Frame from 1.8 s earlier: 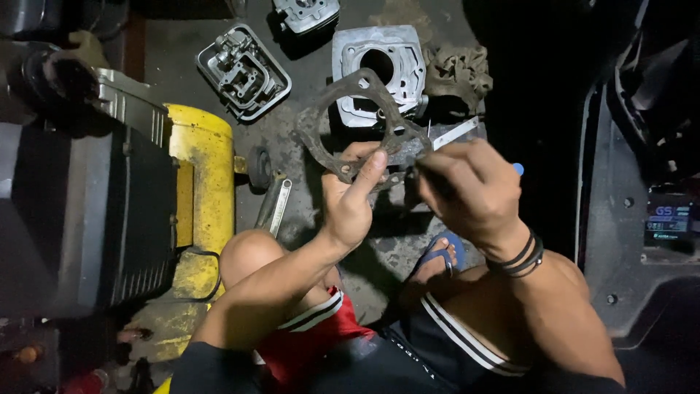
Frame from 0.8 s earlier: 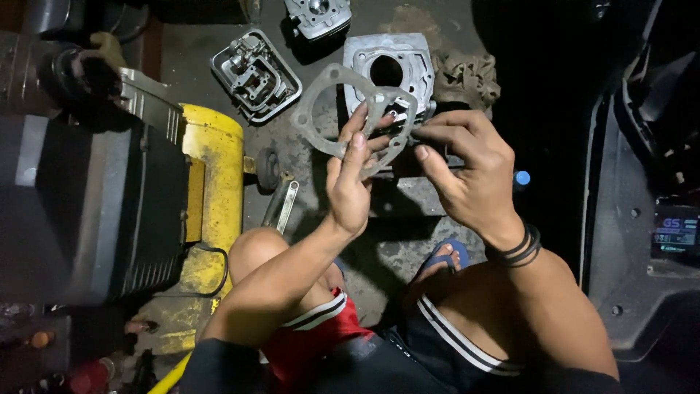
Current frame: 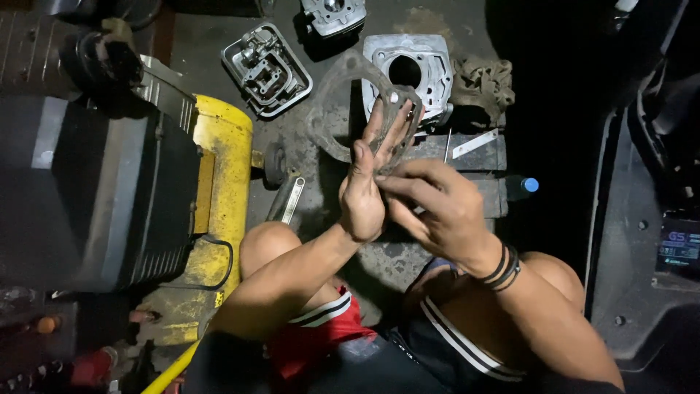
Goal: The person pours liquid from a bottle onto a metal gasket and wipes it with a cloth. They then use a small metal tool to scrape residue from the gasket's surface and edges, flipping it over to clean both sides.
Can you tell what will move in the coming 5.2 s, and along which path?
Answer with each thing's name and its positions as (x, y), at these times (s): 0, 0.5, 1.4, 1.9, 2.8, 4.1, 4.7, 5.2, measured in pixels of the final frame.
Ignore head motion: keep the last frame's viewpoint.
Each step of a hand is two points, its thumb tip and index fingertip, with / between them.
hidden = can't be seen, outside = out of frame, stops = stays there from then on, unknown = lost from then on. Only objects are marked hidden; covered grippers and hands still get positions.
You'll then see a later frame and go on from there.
grey metal cylinder gasket: (362, 112) (365, 118) (365, 113) (385, 127) (387, 122) (403, 150) (411, 151) (360, 107)
small dark grey cloth: (385, 175) (399, 159) (386, 175) (440, 172) (463, 149) (433, 168) (432, 192) (447, 155)
left hand: (358, 147)/(381, 98) (362, 144)/(386, 99) (357, 142)/(375, 101) (390, 163)/(388, 102) (391, 150)/(410, 198) (432, 179)/(400, 212) (422, 178)/(407, 214) (376, 124)/(414, 107)
right hand: (390, 192)/(382, 181) (415, 160)/(408, 151) (400, 186)/(388, 183) (447, 148)/(441, 148) (460, 149)/(466, 132) (441, 153)/(435, 151) (441, 189)/(437, 191) (460, 160)/(465, 139)

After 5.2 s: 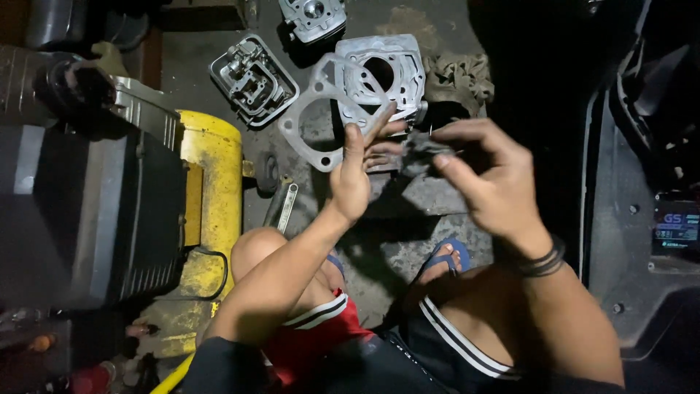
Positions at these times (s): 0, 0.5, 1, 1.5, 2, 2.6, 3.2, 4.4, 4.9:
grey metal cylinder gasket: (337, 112) (345, 113) (364, 115) (349, 97) (356, 89) (321, 86) (262, 78) (384, 104) (422, 145)
small dark grey cloth: (422, 153) (368, 177) (393, 125) (350, 178) (360, 164) (351, 160) (300, 149) (417, 171) (416, 165)
small frayed metal scraping tool: hidden hidden hidden hidden hidden hidden (361, 189) (529, 105) (502, 118)
left hand: (351, 128)/(392, 107) (348, 132)/(393, 104) (362, 135)/(401, 108) (350, 122)/(369, 82) (352, 122)/(364, 80) (317, 122)/(329, 81) (252, 116)/(254, 64) (376, 124)/(401, 100) (401, 160)/(411, 131)
right hand: (436, 157)/(439, 137) (370, 187)/(367, 181) (400, 136)/(403, 129) (359, 187)/(350, 180) (373, 185)/(366, 169) (432, 157)/(417, 130) (365, 204)/(368, 205) (505, 136)/(498, 129) (477, 131)/(481, 147)

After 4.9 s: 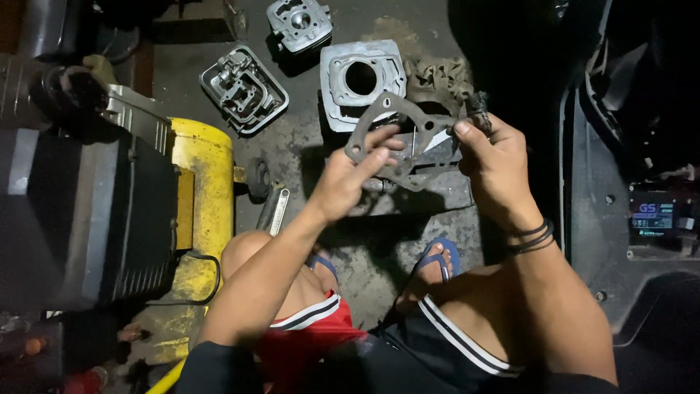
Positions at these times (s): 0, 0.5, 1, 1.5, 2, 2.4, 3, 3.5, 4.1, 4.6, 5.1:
grey metal cylinder gasket: (405, 140) (410, 148) (411, 142) (517, 92) (535, 101) (548, 106) (539, 111) (537, 114) (493, 128) (451, 148) (520, 126)
small dark grey cloth: (392, 151) (392, 151) (392, 151) (392, 151) (386, 143) (381, 137) (358, 141) (355, 144) hidden hidden hidden
small frayed metal scraping tool: (479, 112) (476, 113) (477, 122) (596, 109) (622, 116) (649, 118) (639, 119) (633, 122) (582, 134) (534, 131) (608, 134)
left hand: (385, 155)/(394, 128) (370, 141)/(376, 131) (367, 143)/(372, 131) (369, 162)/(372, 130) (391, 165)/(389, 146) (351, 147)/(356, 132) (329, 129)/(337, 137) (337, 124)/(344, 112) (362, 166)/(378, 155) (406, 191)/(372, 188) (357, 177)/(373, 158)
right hand: (457, 125)/(462, 140) (462, 125)/(471, 143) (461, 135)/(472, 150) (585, 113)/(577, 126) (608, 123)/(597, 124) (623, 131)/(608, 131) (611, 134)/(605, 131) (610, 133)/(610, 140) (564, 139)/(564, 144) (518, 146)/(513, 149) (591, 141)/(584, 138)

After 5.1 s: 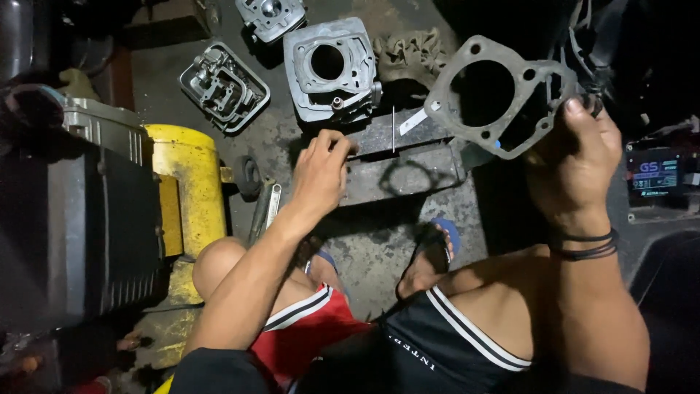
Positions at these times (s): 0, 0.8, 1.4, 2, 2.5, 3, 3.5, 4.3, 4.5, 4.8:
grey metal cylinder gasket: (499, 96) (428, 134) (395, 138) (380, 147) (405, 154) (365, 152) (369, 168) (368, 168) (377, 174) (381, 178)
small frayed metal scraping tool: (593, 96) (507, 112) (470, 128) (460, 137) (482, 125) (483, 150) (443, 154) (436, 161) (432, 160) (430, 160)
left hand: (338, 167)/(352, 146) (325, 144)/(324, 130) (380, 183)/(371, 158) (377, 180)/(377, 184) (355, 169)/(356, 163) (346, 181)/(348, 183) (356, 189)/(355, 193) (351, 186)/(350, 193) (362, 192)/(345, 209) (364, 195)/(337, 215)
right hand: (575, 106)/(567, 103) (491, 128)/(493, 133) (450, 136)/(451, 146) (433, 141)/(436, 155) (466, 132)/(465, 145) (447, 154)/(450, 145) (412, 173)/(416, 159) (417, 180)/(419, 174) (418, 177)/(422, 179) (419, 180)/(423, 183)

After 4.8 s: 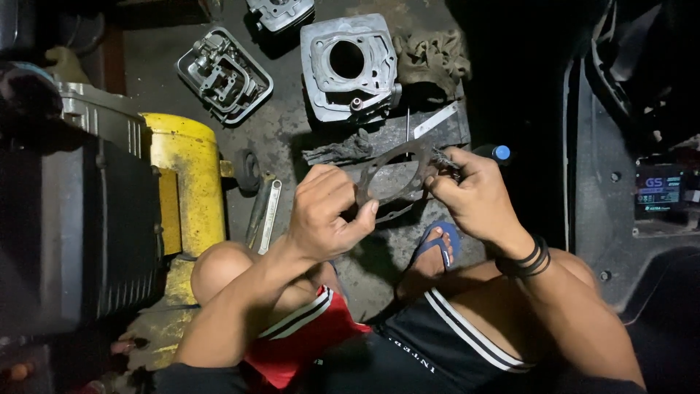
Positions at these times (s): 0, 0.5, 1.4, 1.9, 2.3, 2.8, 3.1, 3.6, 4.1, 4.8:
grey metal cylinder gasket: (394, 180) (394, 179) (383, 169) (386, 149) (386, 124) (344, 102) (328, 122) (322, 129) (310, 138) (313, 144)
small frayed metal scraping tool: (443, 164) (444, 164) (455, 157) (447, 161) (426, 138) (389, 123) (367, 133) (348, 163) (356, 145) hidden
left hand: (378, 198)/(347, 216) (377, 198)/(355, 213) (364, 185)/(358, 199) (375, 176)/(340, 203) (372, 151)/(370, 171) (332, 141)/(345, 141) (317, 157)/(330, 148) (314, 166)/(320, 147) (308, 174)/(312, 153) (308, 174)/(311, 154)
right hand: (430, 184)/(434, 187) (433, 185)/(431, 188) (437, 163)/(440, 153) (454, 170)/(456, 157) (440, 145)/(441, 136) (395, 129)/(397, 117) (380, 137)/(380, 128) (345, 168)/(360, 176) (362, 141)/(367, 146) (342, 172)/(351, 173)

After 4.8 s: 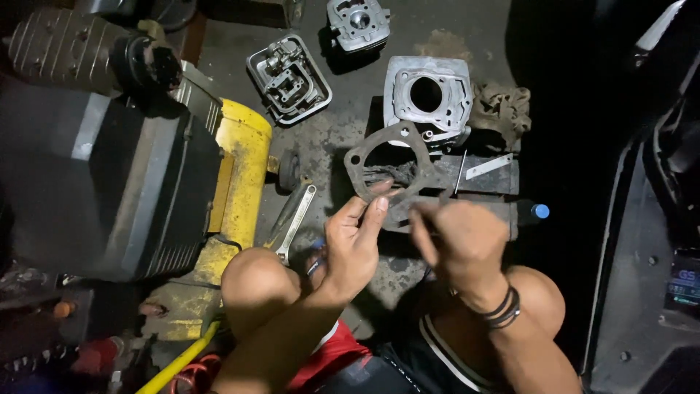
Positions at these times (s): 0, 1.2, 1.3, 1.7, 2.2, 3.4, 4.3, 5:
small frayed metal scraping tool: hidden hidden (430, 192) (430, 192) (430, 193) hidden (407, 201) (429, 190)
left hand: (383, 202)/(388, 183) (383, 202)/(389, 185) (385, 203)/(391, 187) (382, 201)/(388, 185) (383, 207)/(387, 220) (378, 198)/(386, 184) (381, 202)/(387, 188) (385, 202)/(393, 190)
right hand: (416, 208)/(424, 211) (411, 211)/(419, 211) (440, 191)/(442, 192) (410, 211)/(420, 215) (436, 191)/(444, 199) (423, 201)/(429, 198) (417, 210)/(419, 207) (439, 192)/(442, 195)

